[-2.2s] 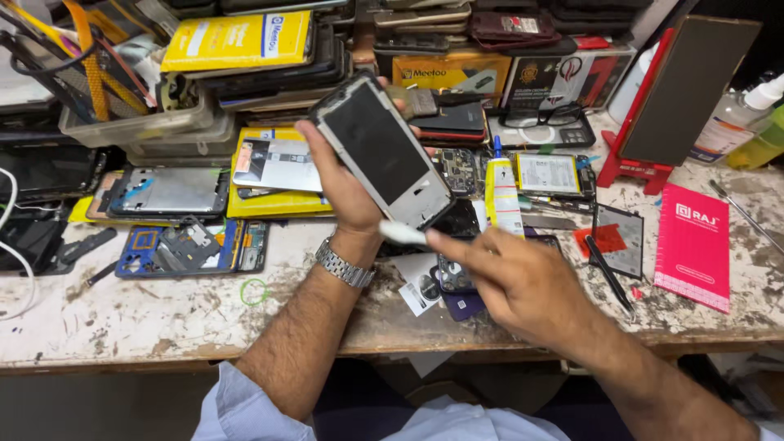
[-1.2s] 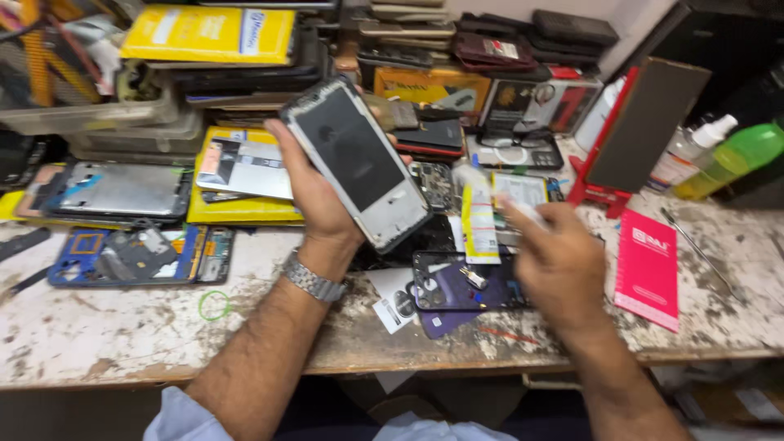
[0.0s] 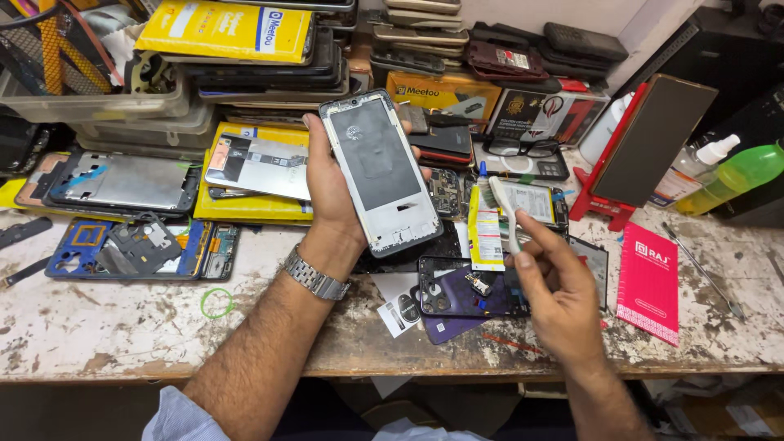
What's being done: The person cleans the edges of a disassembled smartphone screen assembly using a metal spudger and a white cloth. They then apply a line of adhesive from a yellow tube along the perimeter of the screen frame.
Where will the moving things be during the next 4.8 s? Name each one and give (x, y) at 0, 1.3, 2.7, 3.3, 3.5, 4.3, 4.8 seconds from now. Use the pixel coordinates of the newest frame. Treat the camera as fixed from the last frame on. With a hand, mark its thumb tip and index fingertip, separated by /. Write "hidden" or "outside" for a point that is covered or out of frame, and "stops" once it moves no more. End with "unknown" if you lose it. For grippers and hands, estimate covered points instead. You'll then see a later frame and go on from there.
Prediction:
smartphone screen frame: (381, 173) (377, 169) (379, 180) (362, 163) stops
white and green toothbrush: (512, 229) (602, 236) hidden (588, 245) stops
black metal tweezers: (592, 304) (592, 304) (553, 181) (508, 186) (505, 190) (507, 192) (506, 199)
left hand: (302, 115)/(390, 106) (294, 123)/(383, 126) (284, 140)/(374, 117) (268, 137)/(350, 102) (272, 140)/(352, 108) stops
right hand: (517, 260)/(521, 219) (610, 255)/(614, 231) (532, 183)/(528, 182) (487, 187)/(496, 179) (481, 194)/(492, 183) (477, 197)/(493, 186) (475, 198)/(492, 190)

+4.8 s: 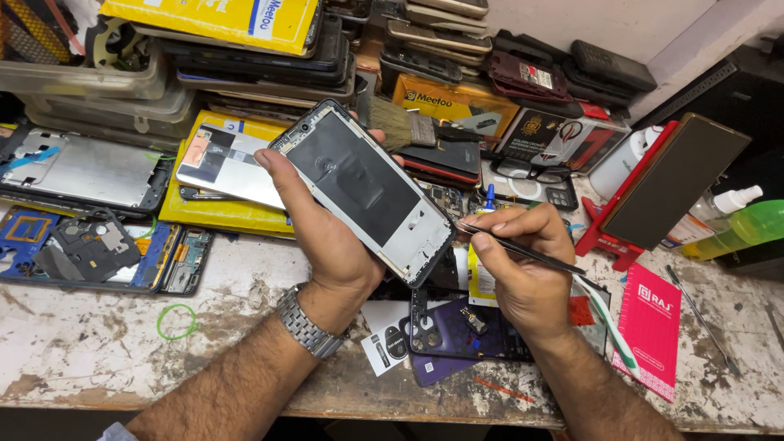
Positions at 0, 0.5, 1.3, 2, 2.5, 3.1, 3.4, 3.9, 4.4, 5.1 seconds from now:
smartphone screen frame: (364, 192) (376, 203) (418, 241) (447, 269) (465, 293) (455, 276) (431, 244) (353, 179) (349, 177) (345, 176)
black metal tweezers: (523, 250) (520, 253) (517, 246) (533, 238) (551, 234) (559, 238) (539, 252) (512, 258) (511, 256) (486, 284)
left hand: (256, 156)/(351, 125) (276, 164)/(362, 135) (337, 178)/(430, 182) (378, 197)/(455, 204) (403, 206)/(494, 228) (401, 200)/(474, 215) (369, 179)/(454, 191) (241, 150)/(358, 118) (232, 162)/(345, 114) (235, 166)/(341, 112)
right hand: (483, 237)/(504, 231) (477, 240)/(502, 236) (477, 234)/(504, 229) (494, 223)/(521, 218) (510, 216)/(539, 213) (512, 219)/(541, 217) (492, 236)/(520, 232) (469, 248)/(495, 242) (465, 249)/(489, 242) (442, 276)/(466, 267)

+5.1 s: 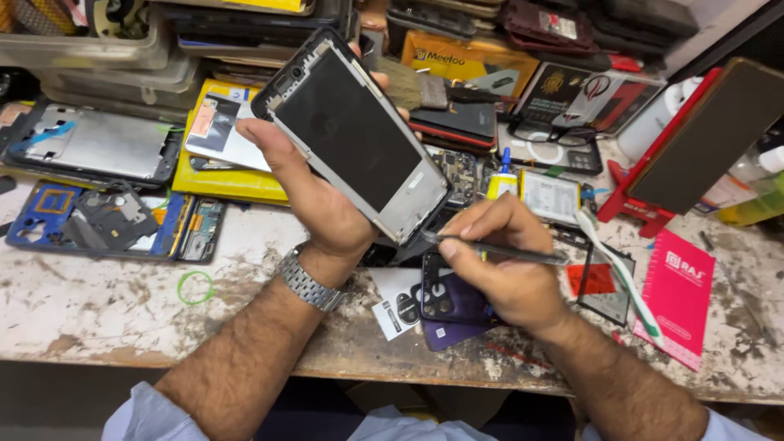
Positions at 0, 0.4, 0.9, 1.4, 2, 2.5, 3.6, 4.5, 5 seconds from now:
smartphone screen frame: (350, 138) (353, 132) (351, 146) (367, 143) (377, 147) (376, 143) (422, 206) (422, 185) (376, 158)
white and green toothbrush: (616, 266) (616, 266) (616, 266) (616, 266) (628, 261) (571, 219) (571, 175) (417, 225) (503, 247)
black metal tweezers: (500, 250) (497, 247) (526, 261) (654, 326) (602, 335) stops
left hand: (235, 129)/(344, 68) (242, 129)/(352, 76) (241, 135)/(348, 94) (262, 141)/(368, 102) (265, 109)/(379, 69) (258, 116)/(375, 68) (332, 97)/(477, 131) (356, 91)/(460, 113) (259, 101)/(380, 73)
right hand: (454, 242)/(480, 233) (447, 251)/(470, 239) (442, 251)/(465, 235) (585, 299)/(613, 316) (621, 260)/(635, 255) (574, 251)/(557, 216) (581, 205)/(558, 179) (467, 281)/(426, 216) (525, 294)/(493, 238)

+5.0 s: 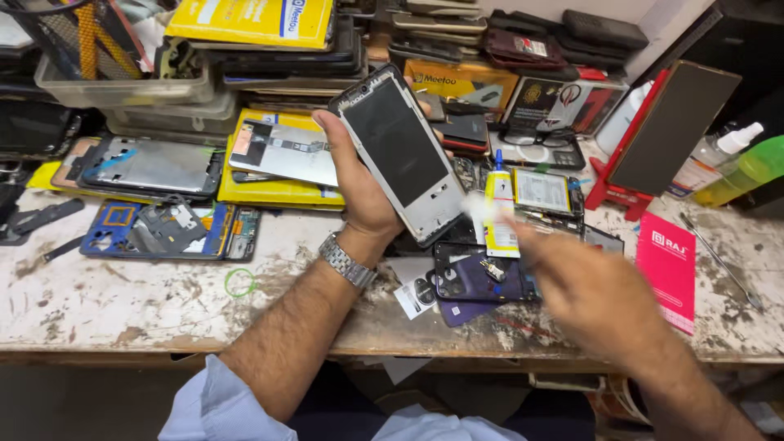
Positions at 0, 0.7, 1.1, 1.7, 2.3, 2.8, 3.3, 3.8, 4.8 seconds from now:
smartphone screen frame: (399, 154) (391, 142) (392, 148) (392, 157) (412, 162) (424, 165) (435, 181) (439, 171) (407, 155)
white and green toothbrush: (508, 220) (463, 244) (450, 264) (542, 189) (480, 224) (465, 247) (514, 204) (451, 237) (450, 256)
left hand: (308, 115)/(399, 88) (302, 126)/(386, 88) (301, 121)/(388, 89) (301, 122)/(389, 92) (332, 114)/(432, 106) (348, 111)/(439, 96) (353, 110)/(464, 109) (363, 110)/(460, 121) (328, 127)/(415, 112)
right hand: (531, 260)/(499, 214) (494, 288)/(470, 237) (486, 312)/(460, 266) (551, 249)/(528, 204) (506, 267)/(487, 215) (492, 277)/(474, 223) (518, 241)/(514, 183) (481, 277)/(451, 220) (481, 303)/(459, 252)

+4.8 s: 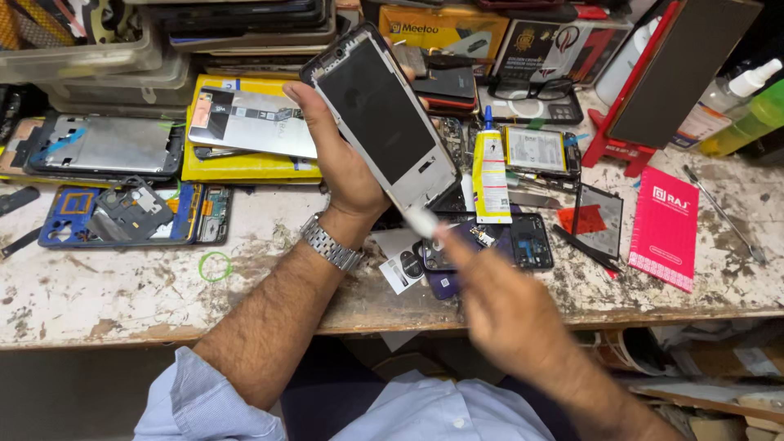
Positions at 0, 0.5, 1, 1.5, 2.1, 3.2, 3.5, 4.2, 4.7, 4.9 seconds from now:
smartphone screen frame: (381, 123) (381, 120) (384, 123) (376, 123) (382, 122) (353, 105) (338, 103) (345, 116) (355, 122) (382, 129)
white and green toothbrush: (436, 233) (448, 219) (476, 218) (511, 216) (467, 238) (605, 193) (596, 195) (582, 188) stops
left hand: (287, 95)/(387, 72) (283, 93)/(382, 58) (279, 80)/(391, 55) (267, 77)/(379, 43) (274, 82)/(398, 61) (239, 70)/(362, 73) (221, 78)/(347, 66) (208, 88)/(348, 56) (253, 74)/(374, 76) (274, 68)/(397, 62)
right hand: (471, 281)/(445, 228) (493, 266)/(460, 226) (542, 218)/(523, 197) (520, 248)/(524, 195) (479, 266)/(472, 210) (598, 198)/(601, 183) (591, 206)/(595, 192) (649, 206)/(655, 191) (665, 202)/(677, 185) (570, 194)/(571, 173)

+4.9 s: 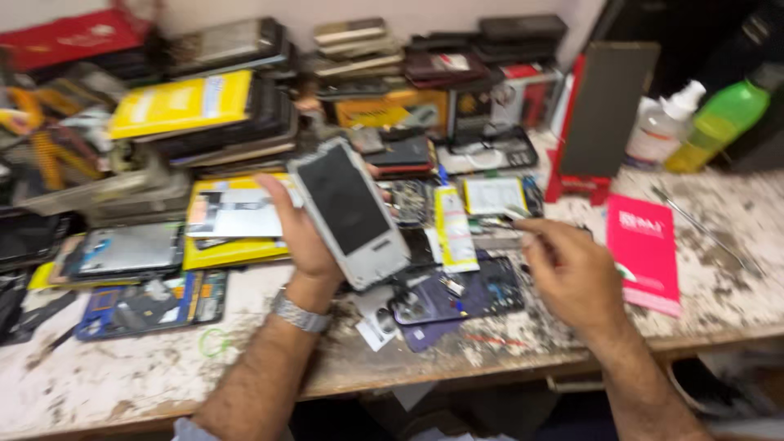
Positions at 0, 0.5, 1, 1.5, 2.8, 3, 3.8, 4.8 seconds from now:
black metal tweezers: (565, 290) (565, 290) (565, 290) (565, 290) (566, 283) (609, 240) (488, 266) (477, 272)
left hand: (255, 181)/(352, 159) (260, 191)/(350, 159) (252, 194)/(335, 153) (257, 194)/(339, 162) (252, 189)/(340, 165) (258, 185)/(346, 165) (261, 182)/(346, 159) (273, 191)/(355, 178)
right hand: (528, 242)/(525, 223) (418, 272)/(408, 251) (394, 312)/(371, 291) (411, 291)/(395, 273) (584, 299)/(584, 284) (597, 264)/(601, 243) (456, 261)/(464, 249) (438, 261)/(443, 252)

